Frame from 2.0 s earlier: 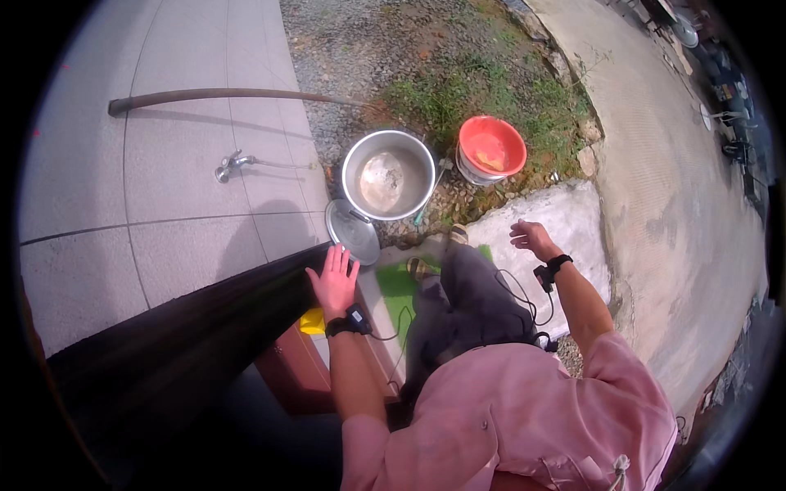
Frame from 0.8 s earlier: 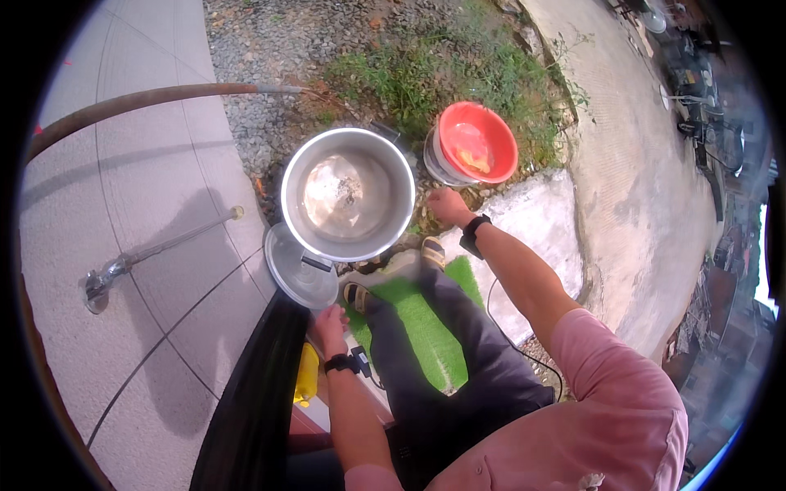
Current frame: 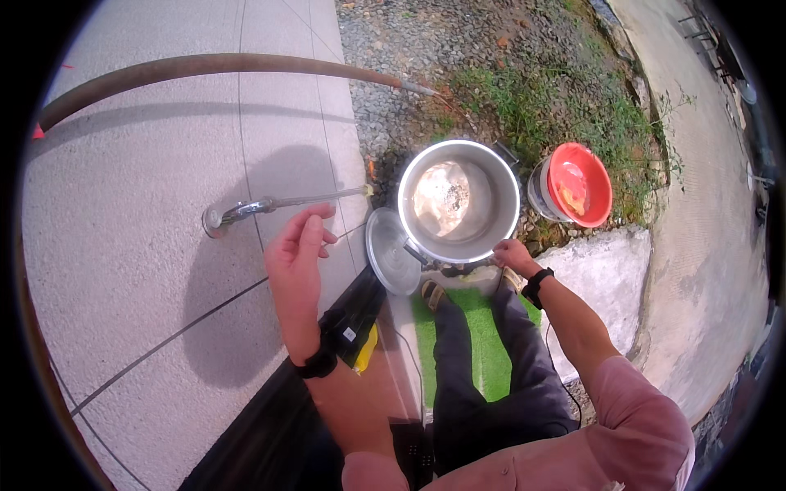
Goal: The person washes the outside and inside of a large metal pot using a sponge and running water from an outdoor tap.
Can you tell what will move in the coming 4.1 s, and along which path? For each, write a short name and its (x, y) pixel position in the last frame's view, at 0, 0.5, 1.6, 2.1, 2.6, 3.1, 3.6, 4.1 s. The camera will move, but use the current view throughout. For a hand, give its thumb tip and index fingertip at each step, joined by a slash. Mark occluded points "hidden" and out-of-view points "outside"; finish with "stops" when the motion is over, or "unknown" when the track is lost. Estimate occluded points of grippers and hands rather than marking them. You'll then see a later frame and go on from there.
left hand: (316, 219)/(327, 211) (234, 166)/(263, 149) (406, 225)/(423, 220) (423, 206)/(426, 206) (413, 202)/(429, 197) (428, 199)/(434, 203) (422, 212)/(437, 209) (405, 203)/(423, 199)
right hand: (496, 253)/(493, 252) (506, 273)/(503, 273) (470, 190)/(455, 201) (455, 187)/(455, 191) (417, 201)/(414, 196) (465, 181)/(461, 186) (435, 202)/(438, 200) (414, 205)/(416, 212)

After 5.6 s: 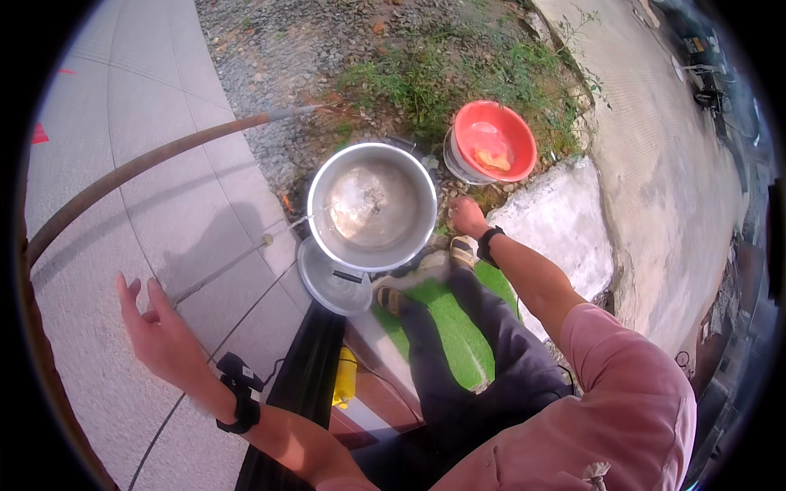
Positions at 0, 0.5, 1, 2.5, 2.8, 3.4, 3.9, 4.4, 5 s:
large metal pot: (371, 206) (371, 206) (368, 212) (466, 200) (548, 219) (540, 99) (559, 211) (542, 137) (512, 185)
left hand: (150, 289)/(121, 277) (148, 315)/(131, 310) (358, 288)/(352, 289) (345, 227)/(357, 239) (446, 248)/(443, 250) (397, 102)/(410, 111) (446, 220)/(452, 221) (391, 154)/(400, 163) (480, 241)/(479, 227)
right hand: (455, 211)/(450, 209) (438, 203)/(436, 203) (403, 152)/(407, 144) (567, 138)/(559, 123) (630, 172)/(628, 155) outside (593, 97)/(588, 97) (610, 21)/(598, 8) (510, 271)/(501, 240)

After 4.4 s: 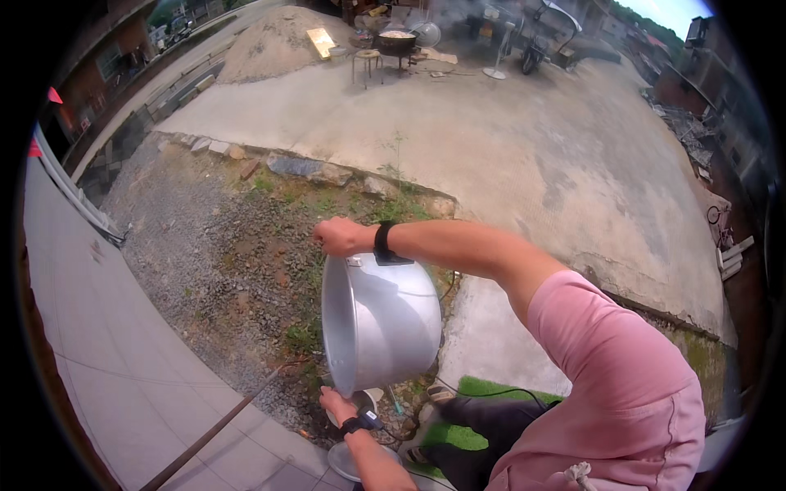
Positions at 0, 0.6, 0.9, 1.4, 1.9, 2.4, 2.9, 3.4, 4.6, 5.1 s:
large metal pot: (379, 322) (366, 374) (361, 412) (357, 430) (352, 447) (350, 444) (330, 438) (327, 437) (329, 437) (327, 429)
yellow sponge: (395, 336) (395, 336) (395, 336) (395, 336) (395, 336) (395, 336) hidden hidden (376, 325) (302, 443)
left hand: (322, 386)/(332, 386) (367, 412)/(370, 402) (385, 433)/(380, 433) (395, 462)/(384, 458) (380, 486)/(366, 478) (370, 466)/(359, 459) (348, 464)/(337, 455) (346, 465)/(335, 458) (352, 471)/(340, 466) (361, 461)/(351, 454)
right hand: (328, 246)/(321, 241) (399, 413)/(375, 405) (411, 441)/(389, 440) (414, 429)/(399, 426) (426, 397)/(419, 393) (257, 484)/(241, 476) outside outside (383, 332)/(384, 330) (315, 450)/(302, 442)

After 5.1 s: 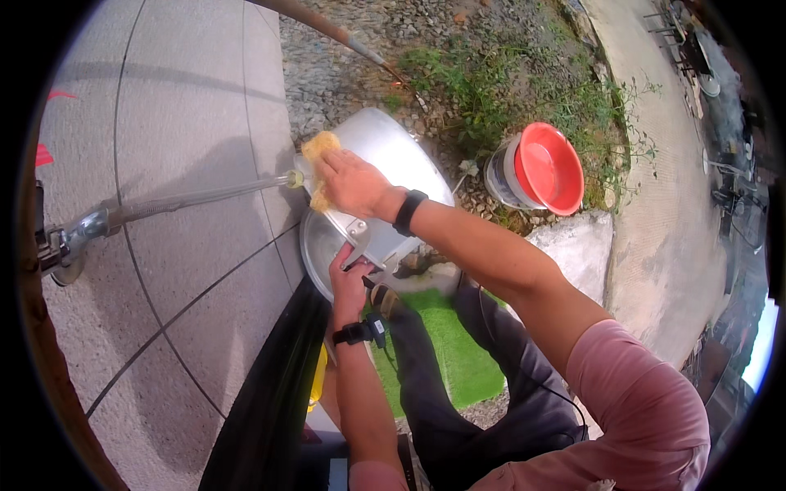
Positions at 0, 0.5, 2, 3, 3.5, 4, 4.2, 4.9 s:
large metal pot: (378, 182) (360, 190) (355, 181) (349, 162) (348, 160) (349, 167) (349, 169) (360, 175)
yellow sponge: (321, 166) (316, 224) (314, 181) (335, 187) (315, 190) (350, 139) (337, 190) (332, 159)
left hand: (370, 266)/(364, 242) (345, 269)/(335, 245) (327, 245)/(315, 219) (314, 214)/(309, 191) (302, 197)/(305, 190) (310, 205)/(311, 194) (311, 217)/(309, 205) (336, 227)/(326, 212)
right hand: (334, 193)/(328, 165) (340, 239)/(325, 225) (340, 194)/(325, 177) (358, 201)/(344, 189) (338, 211)/(319, 204) (374, 156)/(354, 136) (367, 205)/(342, 188) (351, 179)/(335, 159)

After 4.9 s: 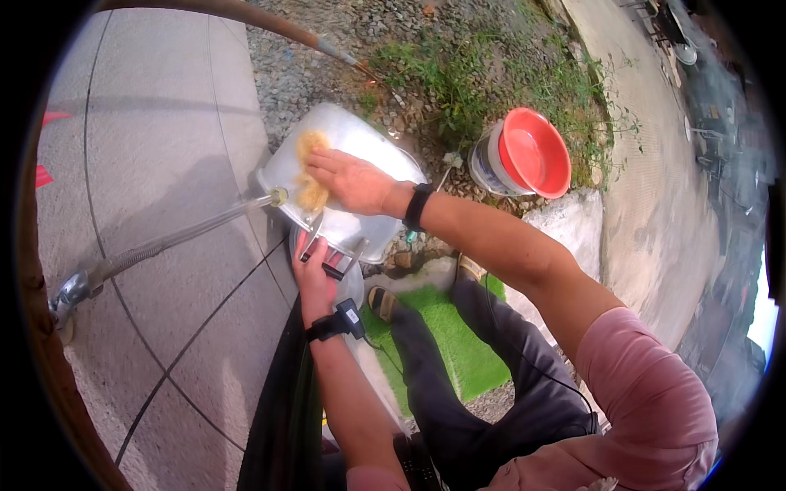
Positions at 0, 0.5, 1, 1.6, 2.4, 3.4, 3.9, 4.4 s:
large metal pot: (341, 182) (351, 187) (356, 179) (355, 167) (335, 187) (351, 180) (353, 202) (343, 192)
yellow sponge: (311, 169) (324, 177) (337, 163) (295, 179) (356, 136) (351, 150) (304, 180) (330, 144)
left hand: (323, 239)/(311, 224) (323, 235)/(316, 219) (326, 228)/(328, 223) (303, 195)/(311, 183) (298, 232)/(301, 214) (313, 224)/(321, 215) (315, 226)/(326, 222) (292, 216)/(298, 215)
right hand: (332, 188)/(314, 169) (347, 189)/(336, 184) (359, 193)/(341, 177) (314, 193)/(304, 178) (363, 166)/(357, 140) (357, 183)/(354, 151) (322, 196)/(316, 190) (338, 175)/(329, 149)

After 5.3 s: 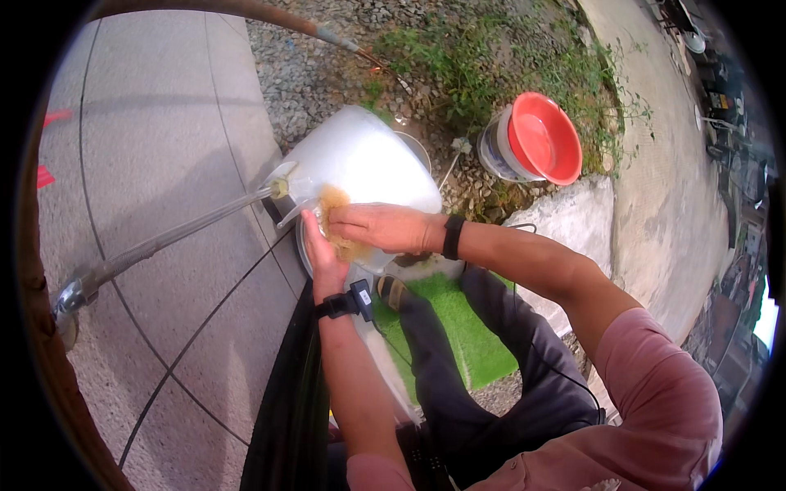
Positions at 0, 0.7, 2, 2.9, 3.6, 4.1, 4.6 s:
large metal pot: (361, 184) (370, 195) (362, 199) (371, 196) (372, 192) (365, 190) (373, 190)
yellow sponge: (336, 221) (335, 124) (307, 180) (304, 154) (304, 211) (312, 157) (345, 128)
left hand: (297, 212)/(322, 199) (336, 217)/(340, 209) (331, 231)/(334, 224) (341, 220)/(345, 212) (343, 217)/(347, 221) (328, 207)/(335, 200) (361, 234)/(360, 224)
right hand: (359, 239)/(341, 232) (336, 142)/(333, 138) (324, 210)/(310, 209) (315, 182)/(307, 177) (318, 217)/(308, 214) (330, 184)/(314, 170) (348, 148)/(344, 141)

